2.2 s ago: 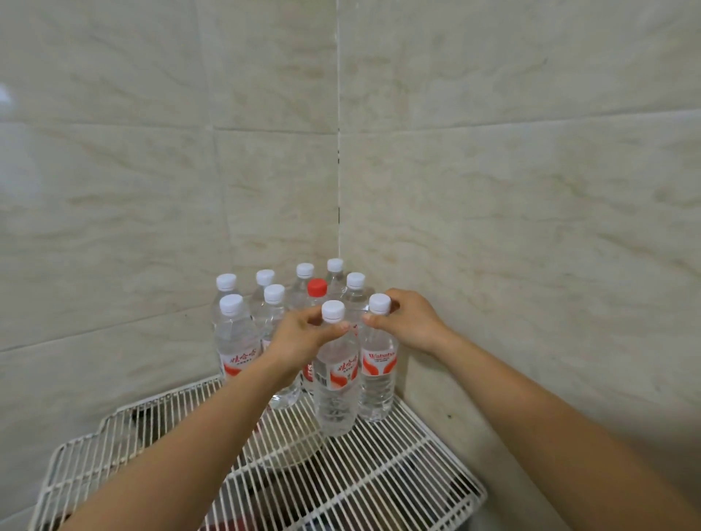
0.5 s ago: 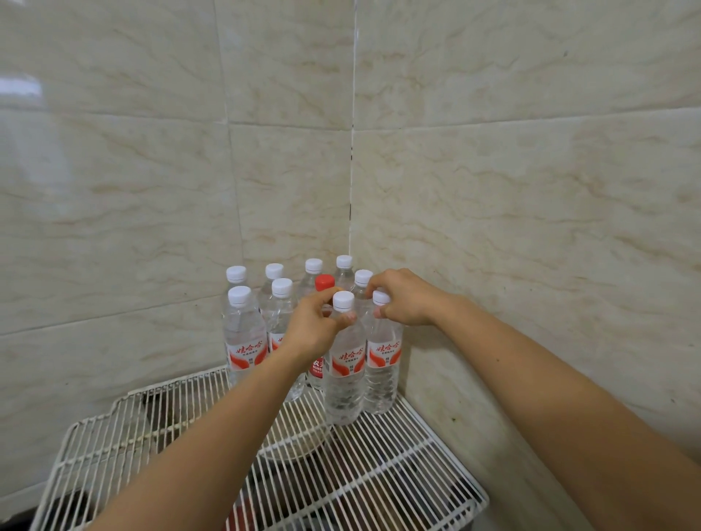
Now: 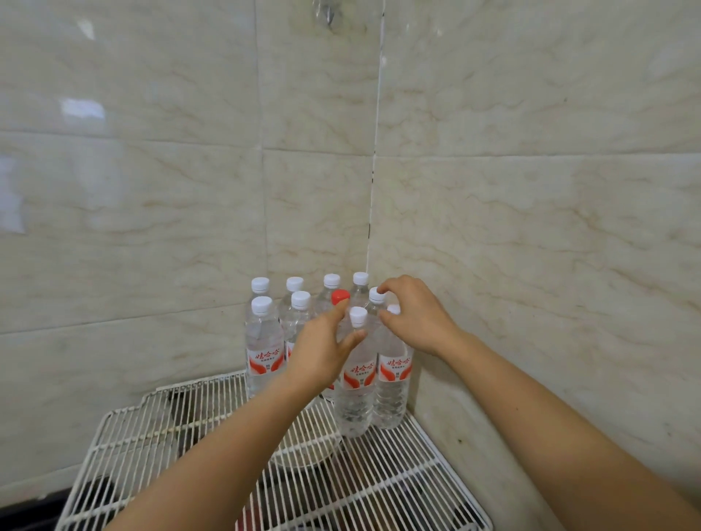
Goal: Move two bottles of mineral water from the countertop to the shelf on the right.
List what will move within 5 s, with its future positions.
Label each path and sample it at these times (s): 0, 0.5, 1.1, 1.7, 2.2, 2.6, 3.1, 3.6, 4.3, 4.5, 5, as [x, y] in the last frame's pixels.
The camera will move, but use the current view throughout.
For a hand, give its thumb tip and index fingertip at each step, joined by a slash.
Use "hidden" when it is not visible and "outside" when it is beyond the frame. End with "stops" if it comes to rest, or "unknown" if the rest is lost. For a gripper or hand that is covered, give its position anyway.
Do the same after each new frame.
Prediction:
left hand: [367, 325]/[353, 291] [44, 447]/[51, 411] unknown
right hand: [380, 307]/[376, 288] [116, 424]/[123, 395] unknown

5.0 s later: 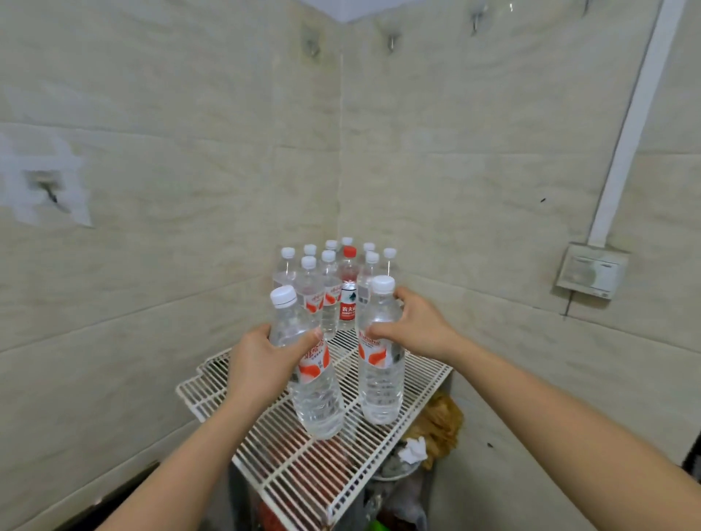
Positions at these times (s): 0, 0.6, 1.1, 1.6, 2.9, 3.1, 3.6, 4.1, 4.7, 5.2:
white-capped water bottle: [308, 363] [322, 321] [326, 316] [328, 315] stops
white-capped water bottle: [381, 351] [355, 303] [349, 306] [351, 304] [353, 298] stops
left hand: [320, 331]/[303, 340] [343, 300]/[327, 296] [345, 301]/[325, 291] [346, 297]/[322, 284] [318, 305]/[291, 298] [229, 347]/[208, 343] unknown
right hand: [366, 331]/[374, 299] [361, 294]/[347, 278] [364, 296]/[349, 285] [348, 275]/[347, 270] [334, 255]/[324, 251] [268, 310]/[257, 303] unknown

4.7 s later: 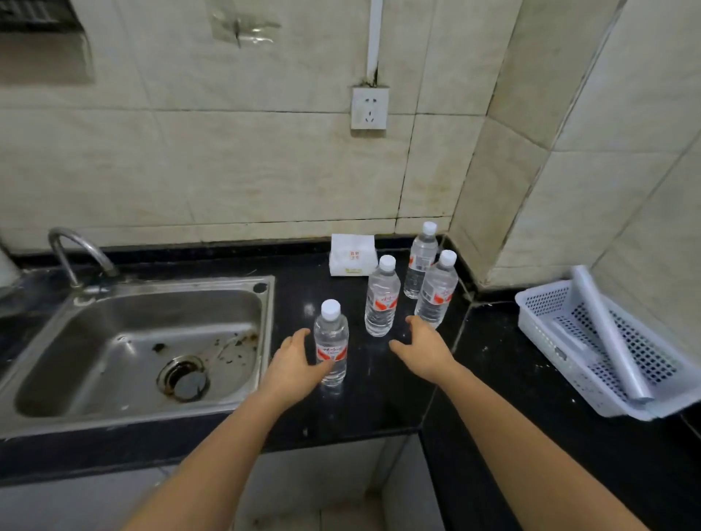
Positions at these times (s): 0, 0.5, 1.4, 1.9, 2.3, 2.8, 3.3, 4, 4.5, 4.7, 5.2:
white-capped water bottle: [331, 344] [335, 338] outside hidden hidden hidden hidden hidden hidden hidden hidden
white-capped water bottle: [381, 297] [379, 297] outside hidden hidden hidden hidden hidden hidden hidden hidden
left hand: [333, 360]/[306, 328] [343, 339]/[341, 311] outside unknown
right hand: [391, 341]/[407, 322] [363, 278]/[379, 264] outside unknown

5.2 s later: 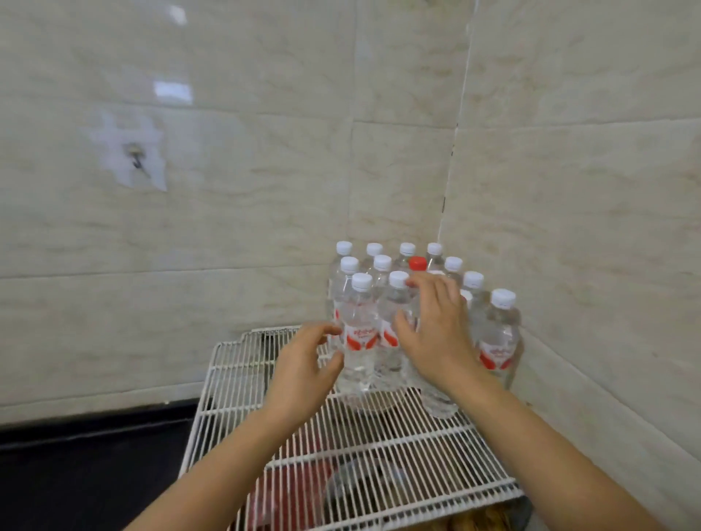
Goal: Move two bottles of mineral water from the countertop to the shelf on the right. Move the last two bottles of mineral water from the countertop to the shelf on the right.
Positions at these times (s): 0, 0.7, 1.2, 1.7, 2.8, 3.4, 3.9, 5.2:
white-capped water bottle: hidden hidden hidden hidden hidden hidden outside [243, 415]
white-capped water bottle: hidden hidden hidden hidden hidden hidden outside [358, 444]
left hand: [343, 348]/[343, 327] outside unknown
right hand: [399, 308]/[404, 281] outside unknown

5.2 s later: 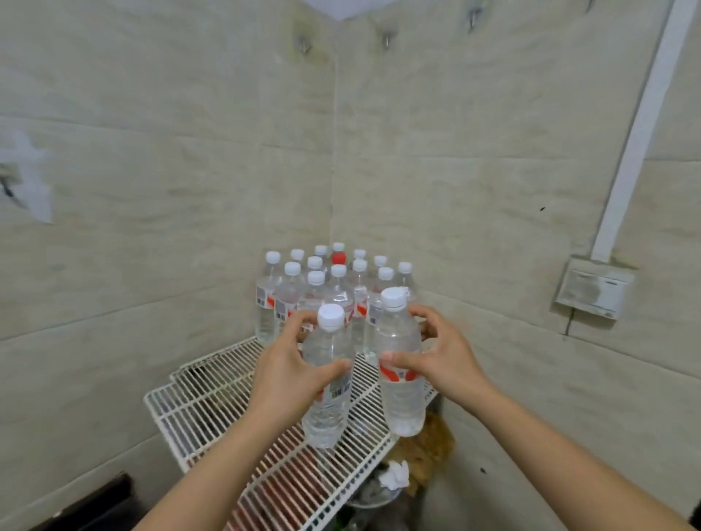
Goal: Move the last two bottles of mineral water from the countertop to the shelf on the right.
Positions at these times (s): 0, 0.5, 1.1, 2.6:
white-capped water bottle: [328, 378] [347, 342] stops
white-capped water bottle: [400, 362] [381, 335] [384, 334] [375, 325]
left hand: [354, 360]/[327, 319] [369, 328]/[346, 293] [353, 289]/[346, 297] [358, 286]/[341, 296]
right hand: [382, 360]/[401, 311] [376, 329]/[375, 298] [372, 298]/[382, 294] [368, 286]/[370, 287]

